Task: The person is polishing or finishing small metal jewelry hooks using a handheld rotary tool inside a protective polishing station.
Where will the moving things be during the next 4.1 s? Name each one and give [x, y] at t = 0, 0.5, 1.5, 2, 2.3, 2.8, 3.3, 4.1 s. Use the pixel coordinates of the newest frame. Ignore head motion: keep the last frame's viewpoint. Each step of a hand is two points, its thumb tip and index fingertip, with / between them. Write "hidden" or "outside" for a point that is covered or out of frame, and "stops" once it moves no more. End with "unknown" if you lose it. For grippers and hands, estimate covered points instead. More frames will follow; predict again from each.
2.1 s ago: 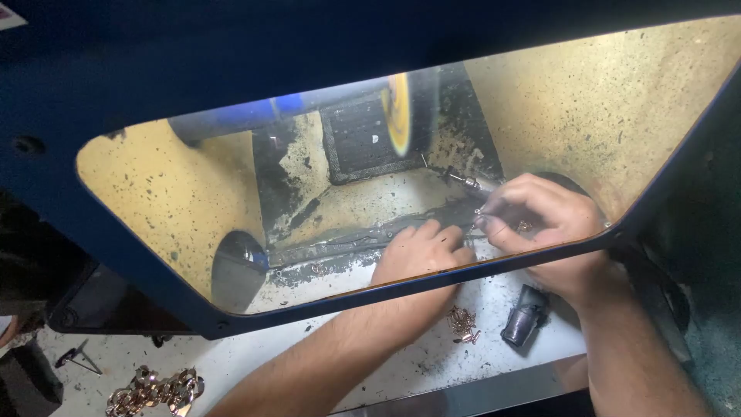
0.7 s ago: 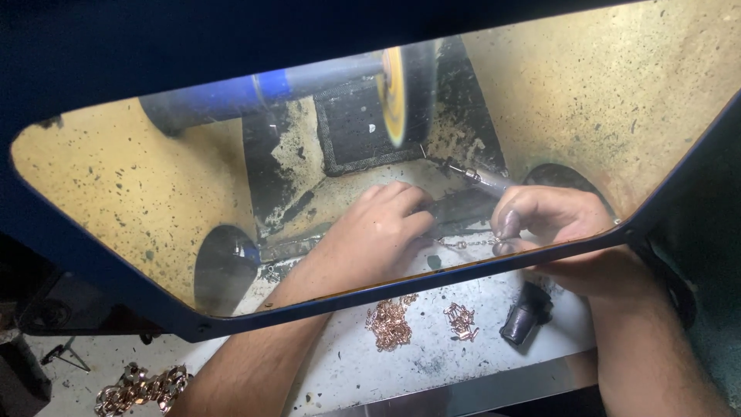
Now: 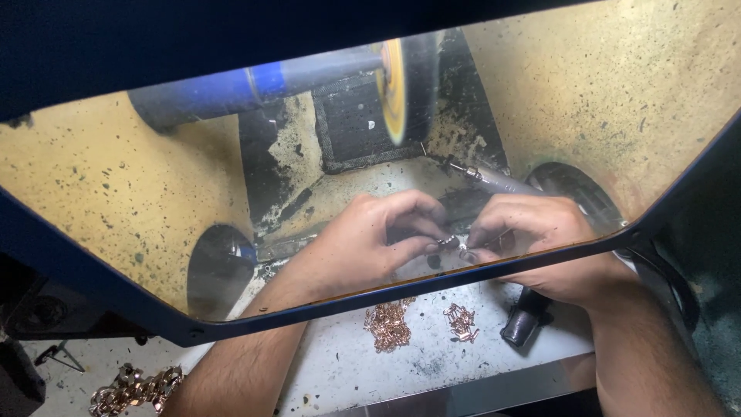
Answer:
left hand: [438, 251]/[446, 224] [438, 250]/[445, 224] [429, 249]/[438, 216] [431, 247]/[439, 212] [423, 248]/[441, 216] [422, 246]/[440, 215] [430, 232]/[443, 217] [427, 242]/[450, 204]
right hand: [468, 254]/[479, 252] [462, 252]/[467, 247] [455, 248]/[463, 249] [458, 246]/[465, 243] [456, 247]/[465, 243] [454, 253]/[463, 248] [461, 250]/[464, 241] [465, 245]/[458, 232]

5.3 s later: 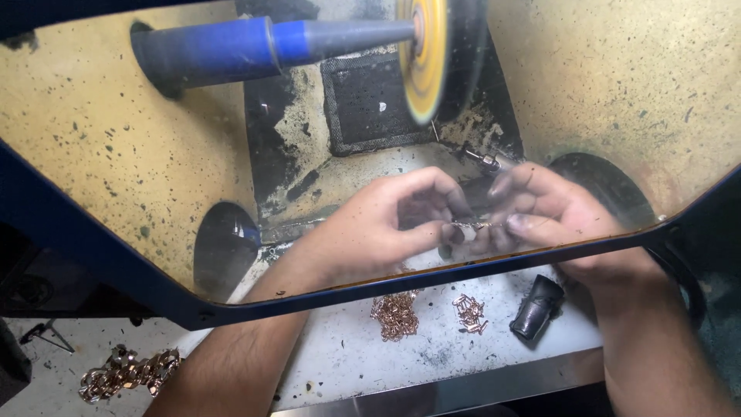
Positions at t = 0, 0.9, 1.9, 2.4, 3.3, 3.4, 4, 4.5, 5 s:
black tube-shaped polishing support: [536, 309] [536, 309] [555, 295] [429, 237] [493, 222] [502, 219] [465, 197] [439, 145] [437, 111]
rose-gold link chain: [470, 226] [474, 307] stops
rose-gold link chain: hidden hidden [392, 300] [403, 297] [422, 290] [425, 290] [423, 222] [417, 147] [410, 142]
left hand: [455, 230]/[464, 222] [427, 246]/[431, 233] [391, 314]/[384, 296] [401, 308]/[401, 288] [397, 342]/[381, 312] [397, 348]/[375, 316] [407, 224]/[410, 202] [401, 122]/[412, 117] [398, 108]/[409, 107]
right hand: [504, 223]/[492, 199] [574, 336]/[591, 277] [525, 339]/[517, 281] [414, 298]/[410, 290] [464, 283]/[457, 270] [471, 280]/[464, 268] [447, 242]/[437, 206] [420, 151]/[411, 154] [428, 135]/[412, 147]

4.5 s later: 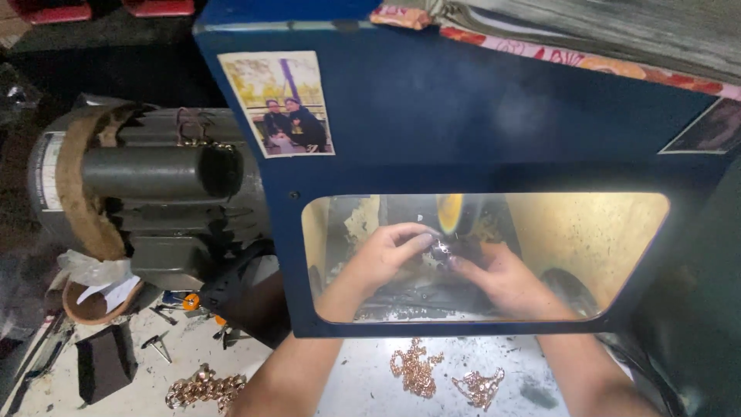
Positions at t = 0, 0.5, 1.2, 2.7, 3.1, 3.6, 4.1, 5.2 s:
black tube-shaped polishing support: [456, 249] [457, 230] [454, 251] [464, 239] [457, 257] [461, 236] [455, 255] [454, 238]
left hand: [434, 232]/[440, 230] [432, 223]/[439, 223] [425, 231]/[436, 236] [431, 233]/[440, 225] [431, 242]/[437, 248] [436, 230]/[441, 229] [434, 236]/[435, 240] [427, 224]/[440, 224]
right hand: [444, 252]/[438, 254] [451, 242]/[439, 249] [463, 249]/[457, 278] [448, 238]/[451, 251] [453, 267]/[448, 283] [456, 237]/[440, 244] [452, 255]/[439, 260] [455, 238]/[443, 243]

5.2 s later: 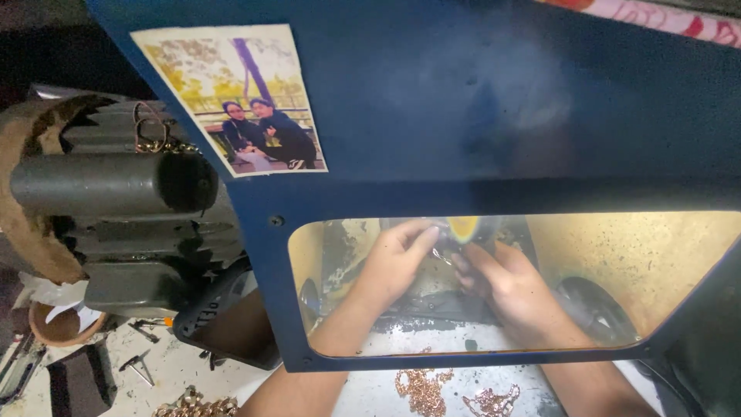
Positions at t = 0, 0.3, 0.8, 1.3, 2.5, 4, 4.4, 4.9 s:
black tube-shaped polishing support: [465, 243] [461, 242] [461, 271] [473, 249] [463, 244] [479, 252] [469, 260] [474, 247]
rose-gold link chain: [443, 251] [440, 250] [453, 261] [457, 247] [446, 242] [465, 249] [451, 254] [451, 253]
left hand: [436, 229]/[449, 228] [428, 226]/[441, 224] [441, 244]/[446, 247] [447, 237]/[453, 231] [433, 232]/[443, 228] [450, 243]/[457, 233] [438, 243]/[443, 246] [444, 243]/[453, 234]
right hand: [467, 244]/[453, 249] [459, 243]/[446, 259] [469, 271]/[443, 278] [471, 253]/[466, 281] [457, 246]/[454, 275] [470, 260]/[465, 281] [463, 272]/[466, 298] [463, 245]/[467, 277]

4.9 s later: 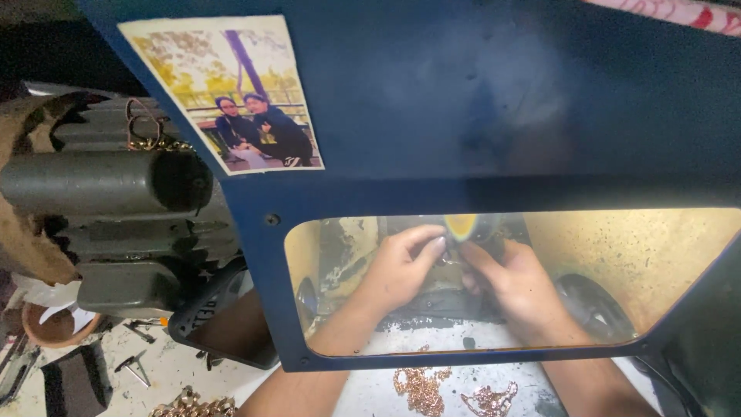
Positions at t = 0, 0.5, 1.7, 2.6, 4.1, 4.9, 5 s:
black tube-shaped polishing support: [472, 246] [464, 259] [476, 251] [471, 243] [460, 272] [473, 253] [476, 249]
rose-gold link chain: [449, 251] [453, 252] [463, 250] [451, 256] [451, 273] [461, 254] [460, 250]
left hand: [442, 241]/[451, 232] [437, 246]/[456, 254] [453, 250]/[462, 241] [443, 232]/[448, 228] [446, 249]/[454, 251] [450, 250]/[454, 236] [451, 245]/[454, 233]
right hand: [461, 243]/[466, 275] [463, 269]/[470, 301] [466, 266]/[458, 277] [469, 247]/[458, 273] [451, 268]/[441, 302] [462, 259]/[453, 260] [460, 245]/[452, 255]

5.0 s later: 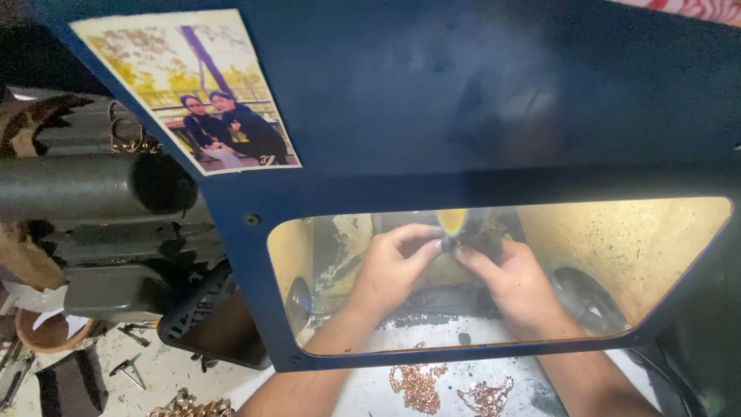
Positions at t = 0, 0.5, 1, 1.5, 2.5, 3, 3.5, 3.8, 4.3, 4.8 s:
black tube-shaped polishing support: [468, 244] [466, 241] [463, 262] [463, 238] [460, 255] [467, 241] [461, 251] [463, 260] [461, 241] [460, 243]
rose-gold link chain: [452, 246] [444, 241] [447, 261] [439, 241] [442, 253] [447, 241] [444, 250] [445, 255] [439, 239] [439, 241]
left hand: [443, 241]/[445, 228] [436, 239]/[442, 226] [439, 246]/[449, 244] [430, 228]/[435, 219] [435, 241]/[439, 235] [434, 231]/[440, 222] [435, 240]/[444, 232] [437, 240]/[446, 237] [430, 237]/[441, 227] [427, 238]/[442, 230]
right hand: [452, 241]/[444, 251] [457, 240]/[449, 252] [447, 276]/[455, 301] [449, 241]/[452, 266] [446, 263]/[442, 271] [455, 244]/[453, 273] [450, 260]/[455, 286] [443, 275]/[441, 288] [445, 243]/[441, 261] [446, 246]/[440, 259]

